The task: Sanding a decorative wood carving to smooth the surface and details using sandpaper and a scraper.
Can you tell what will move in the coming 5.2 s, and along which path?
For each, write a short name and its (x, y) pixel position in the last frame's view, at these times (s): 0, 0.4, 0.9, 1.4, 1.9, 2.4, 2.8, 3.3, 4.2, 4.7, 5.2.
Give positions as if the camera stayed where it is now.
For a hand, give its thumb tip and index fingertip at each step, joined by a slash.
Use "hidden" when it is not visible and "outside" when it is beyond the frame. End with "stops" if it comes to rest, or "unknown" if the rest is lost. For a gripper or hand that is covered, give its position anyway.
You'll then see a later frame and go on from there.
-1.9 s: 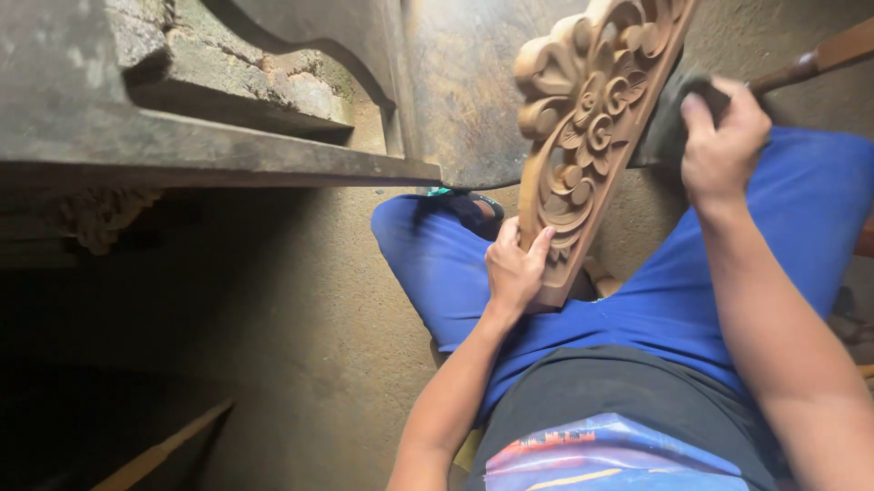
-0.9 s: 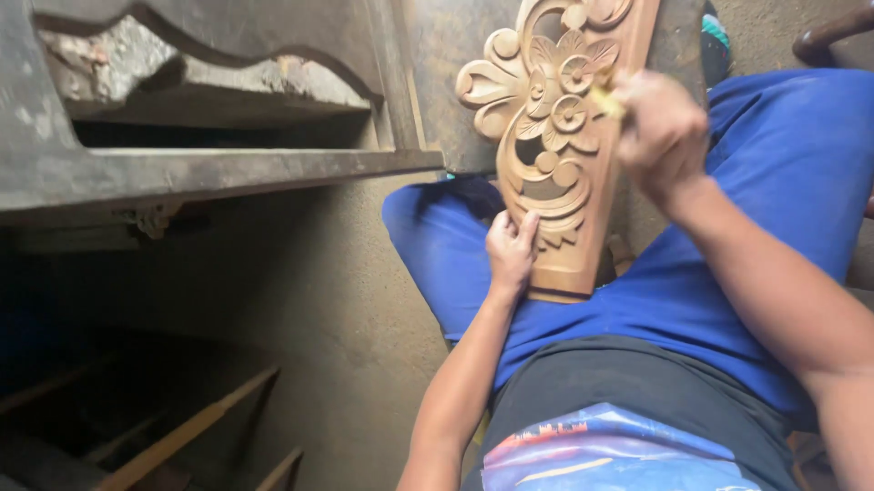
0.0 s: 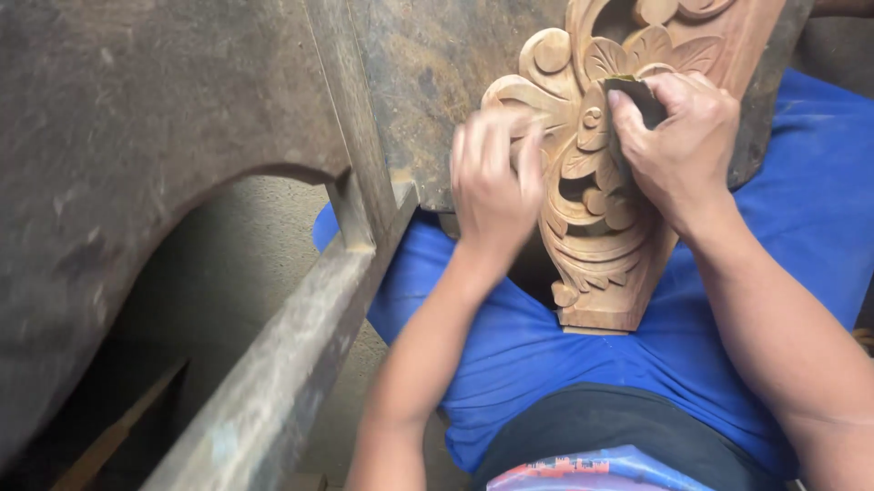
carved wooden floral panel: (631, 120) (583, 83) (585, 71) (601, 84) (589, 93) (577, 91) (593, 91) (600, 99) (587, 98) (582, 97) (574, 89)
folded dark gray sandpaper with yellow backing: (631, 106) (613, 96) (614, 93) (654, 121) (614, 131) (618, 131) (549, 211) (654, 135) (627, 110) (617, 112) (612, 98)
left hand: (535, 133)/(528, 130) (521, 33)/(515, 37) (521, 27)/(514, 50) (527, 30)/(516, 46) (525, 32)/(515, 46) (522, 34)/(514, 49) (525, 33)/(514, 45) (531, 34)/(524, 27) (526, 35)/(523, 31) (524, 36)/(520, 33) (520, 33)/(509, 46)
right hand: (618, 95)/(634, 105) (602, 81)/(620, 101) (597, 74)/(620, 100) (644, 96)/(658, 104) (612, 93)/(620, 103) (615, 94)/(623, 102) (570, 168)/(574, 169) (661, 103)/(662, 92) (614, 101)/(626, 103) (612, 97)/(617, 102) (604, 98)/(605, 94)

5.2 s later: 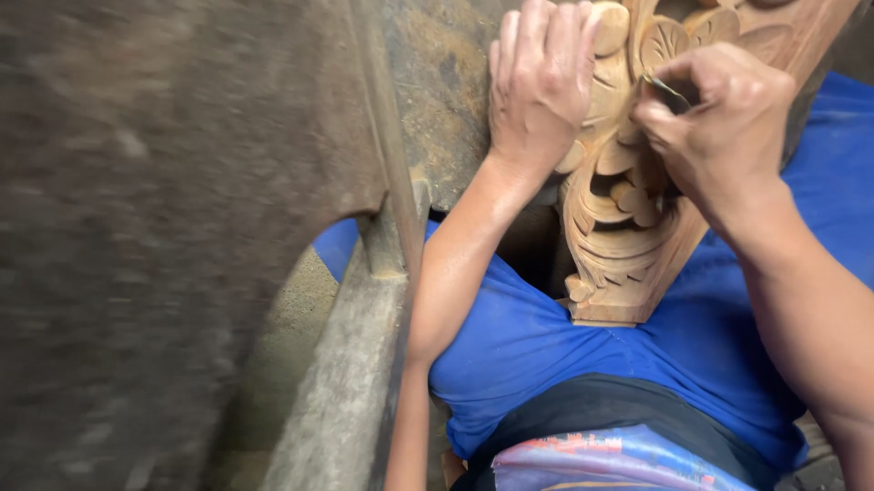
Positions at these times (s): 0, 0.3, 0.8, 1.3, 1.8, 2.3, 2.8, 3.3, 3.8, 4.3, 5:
carved wooden floral panel: (666, 98) (677, 104) (720, 91) (789, 125) (758, 184) (740, 215) (738, 233) (726, 186) (761, 208) (733, 185) (711, 157)
folded dark gray sandpaper with yellow backing: (669, 93) (693, 144) (736, 198) (821, 186) (801, 255) (765, 332) (655, 340) (669, 232) (617, 312) (665, 343) (731, 225)
left hand: (591, 20)/(569, 32) (600, 17)/(576, 39) (594, 32)/(591, 12) (630, 233)/(633, 187) (662, 236)/(684, 197) (627, 260)/(620, 245) (671, 350)/(641, 311) (678, 252)/(657, 235) (644, 303)/(614, 305) (650, 327)/(633, 337) (632, 276)/(626, 267)
right hand: (659, 93)/(662, 88) (672, 104)/(672, 102) (743, 147)/(758, 142) (830, 142)/(854, 131) (782, 246)/(809, 269) (752, 320)/(759, 304) (657, 400)/(672, 367) (673, 336)/(682, 310) (669, 385)/(691, 358) (660, 380)/(678, 373) (722, 228)/(718, 225)

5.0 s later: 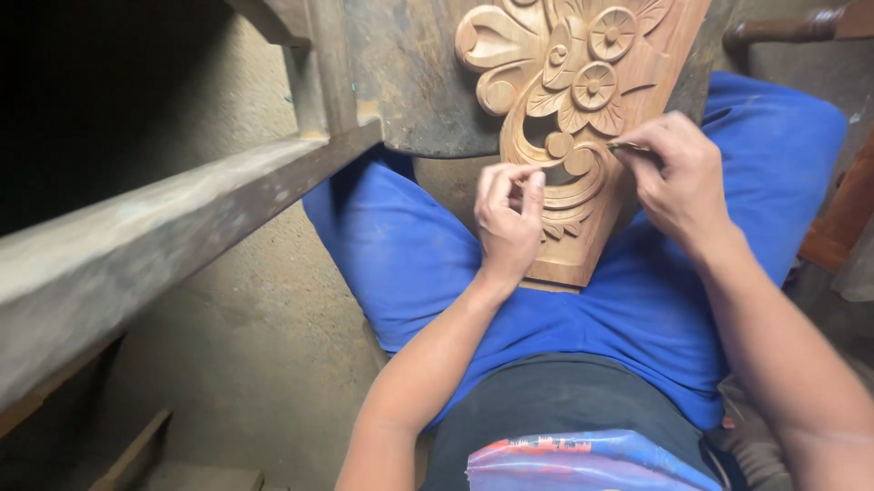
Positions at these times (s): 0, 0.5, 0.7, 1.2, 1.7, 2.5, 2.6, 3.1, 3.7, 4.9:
folded dark gray sandpaper with yellow backing: (631, 147) (581, 138) (582, 148) (571, 156) (568, 151) (611, 149) (592, 147) (608, 149) (573, 153) (594, 223)
left hand: (538, 178)/(537, 175) (520, 158)/(501, 142) (519, 159)/(501, 143) (515, 165)/(501, 150) (516, 168)/(503, 153) (518, 167)/(504, 156) (517, 165)/(504, 155) (519, 166)/(503, 157) (511, 165)/(504, 156) (519, 165)/(507, 162)
right hand: (625, 151)/(620, 147) (586, 125)/(576, 134) (591, 133)/(573, 136) (600, 140)/(567, 143) (592, 140)/(569, 142) (626, 145)/(605, 143) (607, 145)/(601, 140) (611, 146)/(611, 140) (599, 147)/(581, 145) (613, 228)/(602, 214)

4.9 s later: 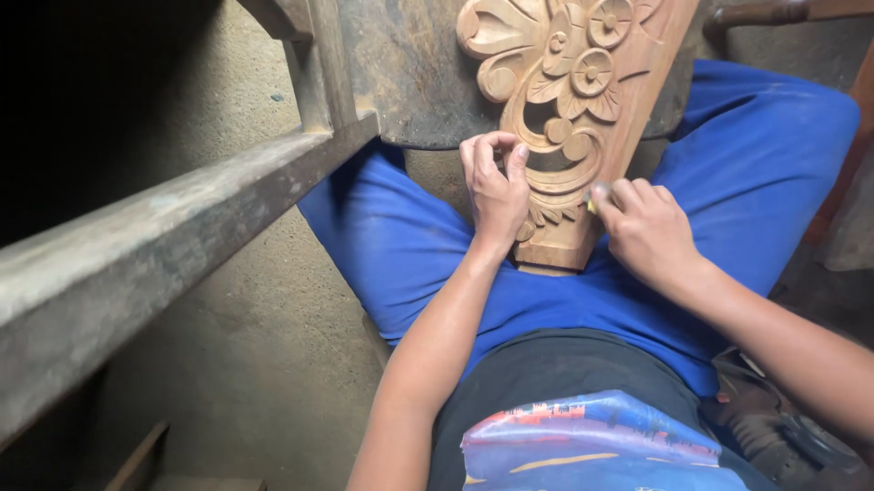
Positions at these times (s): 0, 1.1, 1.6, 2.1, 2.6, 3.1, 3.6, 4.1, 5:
carved wooden floral panel: (590, 48) (599, 72) (597, 59) (616, 63) (618, 61) outside outside outside outside
folded dark gray sandpaper with yellow backing: (595, 202) (615, 217) (619, 195) (663, 267) (675, 250) (680, 210) (749, 163) outside hidden
left hand: (522, 148)/(509, 146) (524, 173)/(506, 168) (519, 172)/(505, 169) (638, 195)/(627, 120) outside outside outside outside outside
right hand: (614, 206)/(603, 193) (603, 242)/(607, 230) (639, 209)/(625, 190) (668, 255)/(659, 248) (694, 230)/(674, 222) (691, 183)/(668, 184) (733, 140)/(736, 142) outside unknown

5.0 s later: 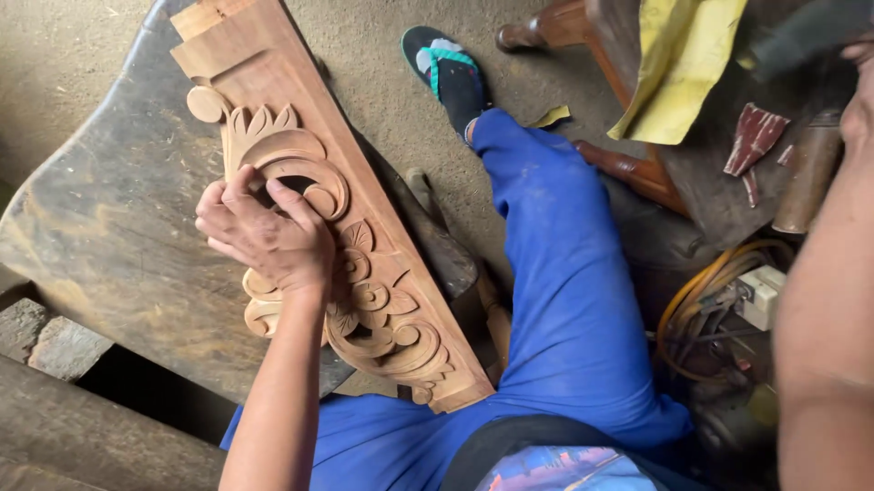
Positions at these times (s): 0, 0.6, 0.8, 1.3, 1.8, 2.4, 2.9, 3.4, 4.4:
carved wooden floral panel: (344, 276) (358, 281) (358, 283) (334, 300) (322, 302) stops
small narrow red sandpaper strip: (751, 188) (744, 188) (744, 211) (394, 182) (376, 174) (364, 180) (382, 193) (355, 180) (357, 179)
left hand: (272, 181)/(249, 170) (273, 188)/(253, 174) (270, 188)/(252, 175) (257, 198)/(233, 184) (258, 197)/(227, 184) (260, 198)/(227, 183) (259, 198)/(225, 183) (259, 200)/(226, 185) (255, 202)/(229, 196)

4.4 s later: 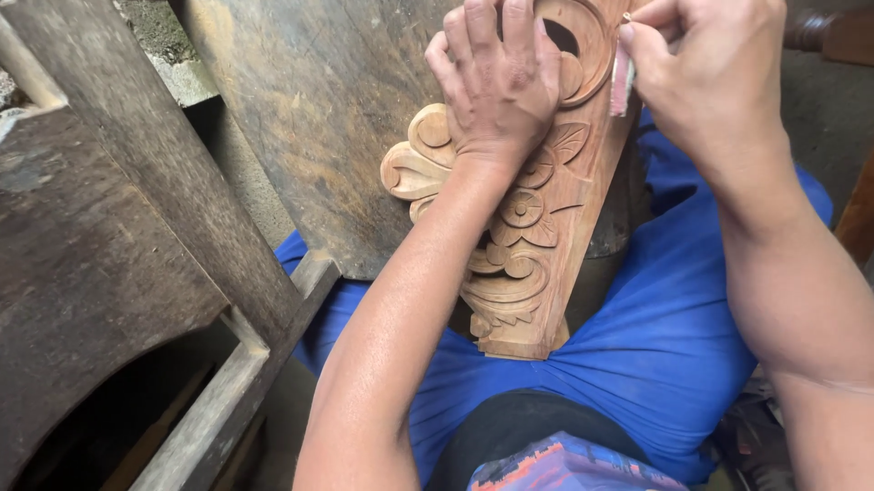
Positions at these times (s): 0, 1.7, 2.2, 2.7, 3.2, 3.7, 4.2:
carved wooden floral panel: (520, 188) (518, 193) (520, 199) (525, 193) (524, 194) (573, 104) (565, 144)
small narrow red sandpaper strip: (621, 75) (669, 14) (644, 76) (623, 129) (605, 176) (677, 203) (670, 201)
left hand: (536, 29)/(521, 4) (533, 30)/outside (538, 32)/outside (541, 32)/outside (543, 32)/outside outside (515, 25)/outside
right hand: (635, 35)/(632, 39) outside/(673, 43) unknown

